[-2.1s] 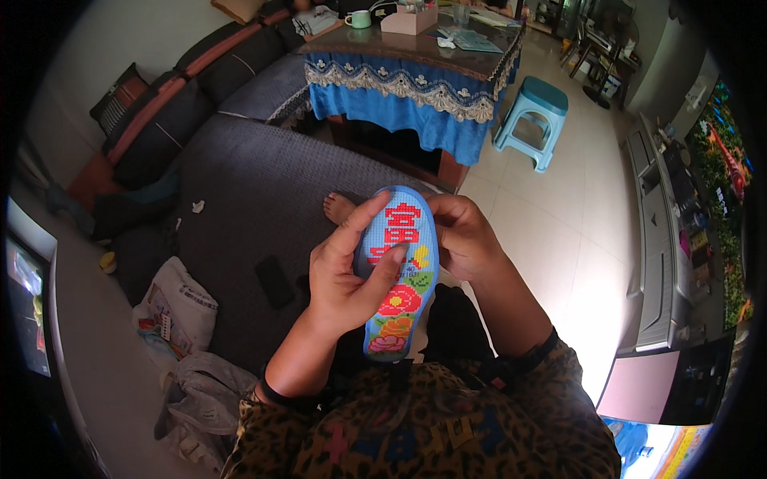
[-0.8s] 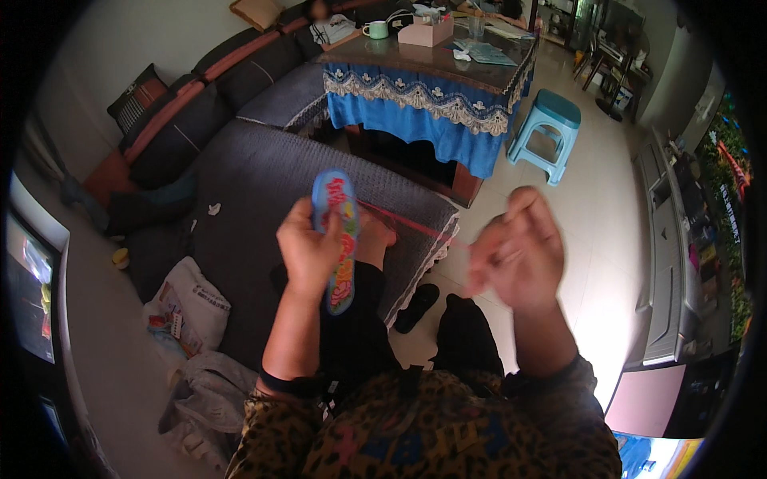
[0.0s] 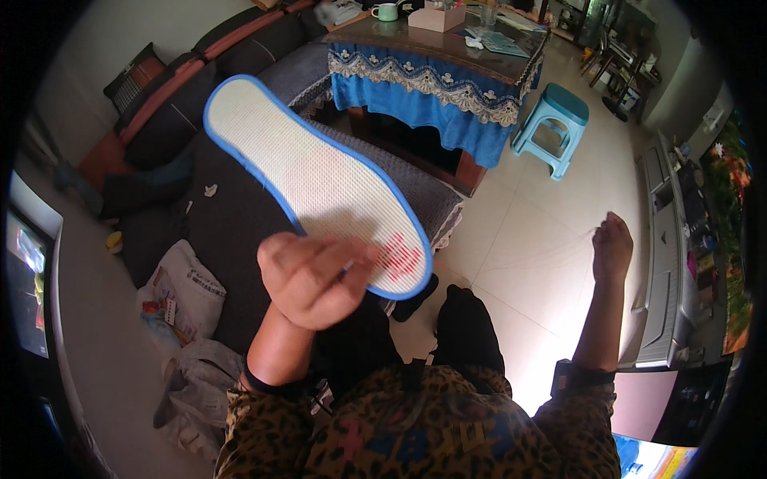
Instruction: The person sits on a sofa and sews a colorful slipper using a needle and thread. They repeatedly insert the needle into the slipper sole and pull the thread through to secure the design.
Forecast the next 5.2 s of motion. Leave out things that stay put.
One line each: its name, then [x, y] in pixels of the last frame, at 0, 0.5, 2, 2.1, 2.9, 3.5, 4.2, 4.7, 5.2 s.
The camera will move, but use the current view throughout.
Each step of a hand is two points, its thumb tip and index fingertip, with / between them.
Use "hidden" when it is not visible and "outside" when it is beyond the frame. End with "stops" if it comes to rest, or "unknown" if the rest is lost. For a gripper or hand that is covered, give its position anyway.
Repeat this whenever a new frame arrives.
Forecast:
blue embroidered slipper insole: [318, 186] [396, 247] [422, 240] [419, 245] [457, 238] [433, 221] [402, 220] [390, 238] [391, 236]
sewing needle with red thread: [606, 217] [480, 231] [441, 232] [443, 228] [514, 199] [538, 189] [615, 307] [441, 183] [398, 196]
left hand: [356, 257]/[362, 258] [391, 225]/[381, 204] [418, 255]/[408, 242] [413, 249]/[404, 234] [456, 217]/[462, 205] [425, 195]/[427, 182] [377, 176]/[385, 153] [359, 181]/[425, 164] [355, 195]/[412, 165]
right hand: [609, 219]/[607, 217] [499, 228]/[495, 215] [441, 256]/[456, 232] [446, 244]/[463, 226] [481, 215]/[463, 211] [550, 194]/[546, 192] [599, 309]/[603, 314] [455, 198]/[455, 188] [403, 216]/[408, 199]

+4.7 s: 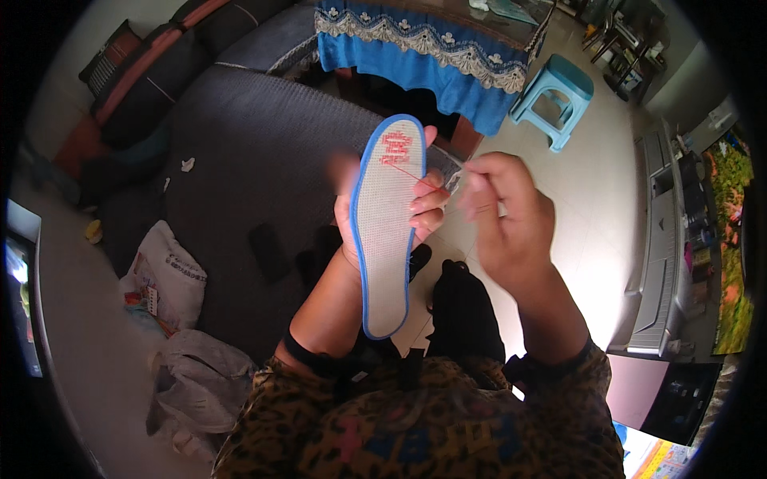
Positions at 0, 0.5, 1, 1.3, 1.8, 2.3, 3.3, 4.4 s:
blue embroidered slipper insole: [386, 225] [387, 224] [390, 227] [396, 225] [450, 219] [447, 219] [444, 223] [433, 216]
sewing needle with red thread: [454, 160] [399, 176] [403, 180] [412, 181] hidden hidden hidden hidden
left hand: [347, 154]/[430, 133] [342, 172]/[414, 134] [351, 171]/[423, 138] [376, 182]/[425, 138] [472, 219]/[454, 145] [464, 221]/[442, 143] [464, 219]/[440, 148] [453, 199]/[430, 145]
right hand: [472, 181]/[471, 168] [404, 201]/[412, 181] [411, 203]/[419, 182] [425, 198]/[424, 182] [489, 194]/[473, 180] [480, 193]/[464, 178] [473, 195]/[460, 169] [471, 187]/[464, 174]

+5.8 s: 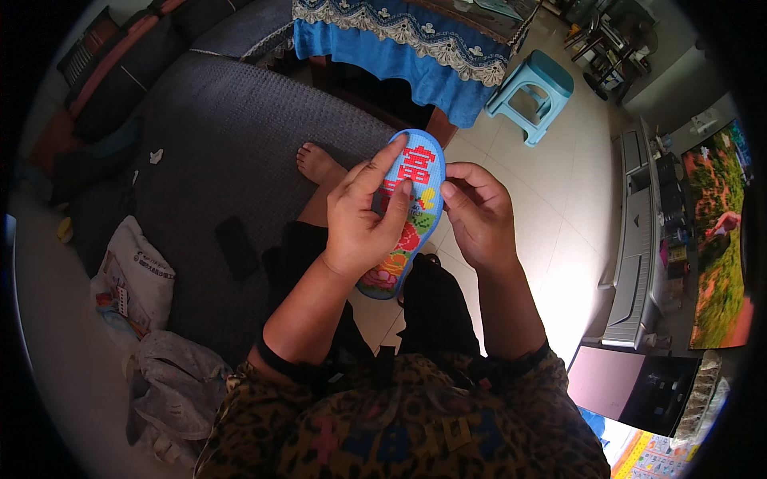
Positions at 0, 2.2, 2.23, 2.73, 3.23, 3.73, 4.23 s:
blue embroidered slipper insole: [405, 214] [402, 220] [406, 224] [438, 267] [432, 271] [428, 273] [437, 248]
sewing needle with red thread: hidden hidden hidden [509, 235] [499, 239] [493, 238] [477, 219]
left hand: [408, 186]/[402, 139] [409, 189]/[397, 166] [415, 197]/[402, 171] [451, 246]/[437, 213] [445, 256]/[430, 225] [442, 263]/[427, 220] [438, 249]/[432, 230]
right hand: [446, 186]/[438, 172] [618, 208]/[617, 198] [602, 209]/[600, 198] [509, 267]/[542, 254] [504, 266]/[536, 252] [503, 266]/[527, 253] [475, 249]/[497, 243]

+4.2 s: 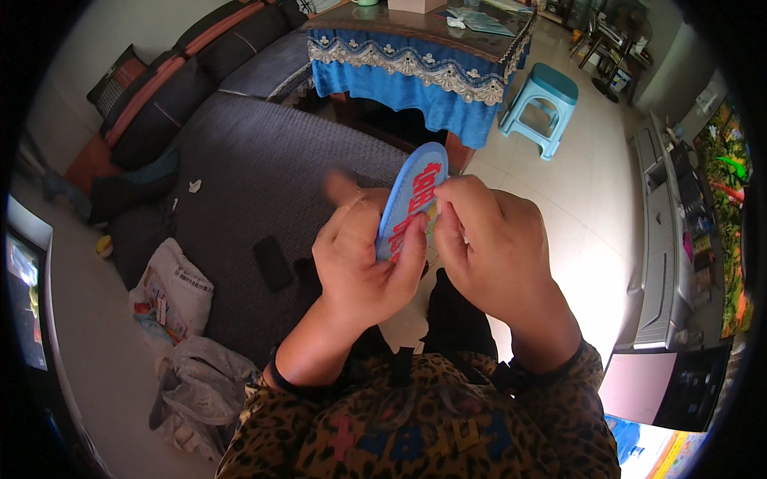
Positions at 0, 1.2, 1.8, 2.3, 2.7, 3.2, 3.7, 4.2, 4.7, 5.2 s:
blue embroidered slipper insole: [411, 216] [348, 202] [337, 239] [374, 254] [377, 257] [379, 259] [393, 255] [439, 217] [416, 208] [381, 191]
sewing needle with red thread: [435, 190] [580, 210] [571, 191] [376, 210] [380, 213] [384, 215] [397, 213] [426, 188] [440, 175] [530, 155]
left hand: [413, 218]/[405, 202] [339, 178]/[318, 137] [304, 185]/[377, 141] [337, 208]/[401, 158] [331, 222]/[405, 163] [330, 226]/[407, 161] [363, 222]/[416, 161] [451, 199]/[436, 168] [425, 186]/[422, 178] [382, 165]/[379, 163]
right hand: [441, 215]/[450, 204] [583, 209]/[585, 219] [575, 200]/[570, 197] [399, 236]/[387, 216] [405, 240]/[395, 219] [400, 254]/[406, 225] [413, 241]/[411, 221] [466, 180]/[457, 167] [450, 181]/[449, 168] [544, 158]/[533, 159]

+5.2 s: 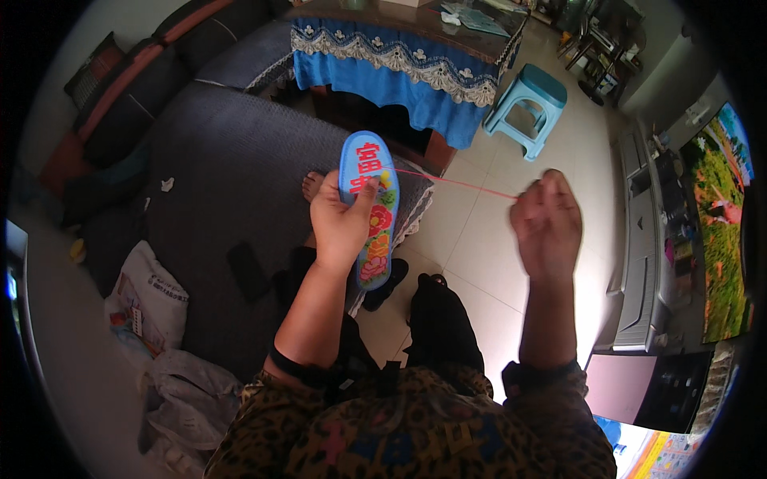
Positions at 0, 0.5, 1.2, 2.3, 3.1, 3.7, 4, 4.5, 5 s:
blue embroidered slipper insole: [370, 208] [345, 198] [406, 227] hidden [400, 226] [407, 228] [406, 223] [400, 217] [399, 217]
sewing needle with red thread: [539, 180] [632, 289] [436, 198] [427, 200] [425, 199] [432, 199] [425, 198] stops
left hand: [373, 179]/[369, 176] [343, 167]/[337, 169] [411, 209]/[406, 195] unknown
right hand: [554, 185]/[542, 184] [638, 280]/[636, 286] [452, 211]/[455, 201] [434, 222]/[438, 211] [431, 219]/[438, 210] [431, 212]/[441, 209] [432, 211]/[437, 201] [433, 224]/[436, 210] [430, 223]/[431, 207]

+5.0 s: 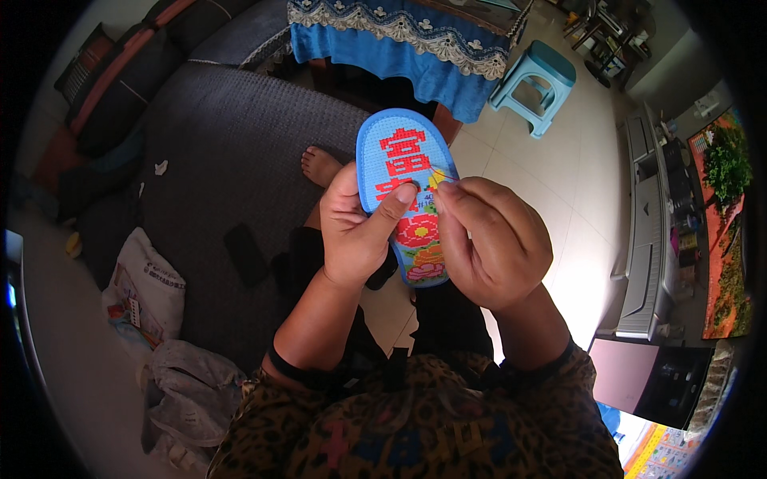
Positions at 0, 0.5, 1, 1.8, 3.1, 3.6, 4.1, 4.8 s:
blue embroidered slipper insole: [410, 196] [409, 198] [411, 198] [413, 199] [458, 258] [333, 231] [343, 211] [379, 237]
sewing needle with red thread: [436, 176] [435, 176] [437, 176] [439, 177] hidden [578, 186] [593, 236] [386, 182]
right hand: [447, 204]/[450, 185] [444, 204]/[450, 187] [444, 204]/[451, 186] [447, 197]/[453, 181] [496, 240]/[474, 232] [588, 191]/[586, 197] [594, 233]/[592, 238] [404, 206]/[403, 187]

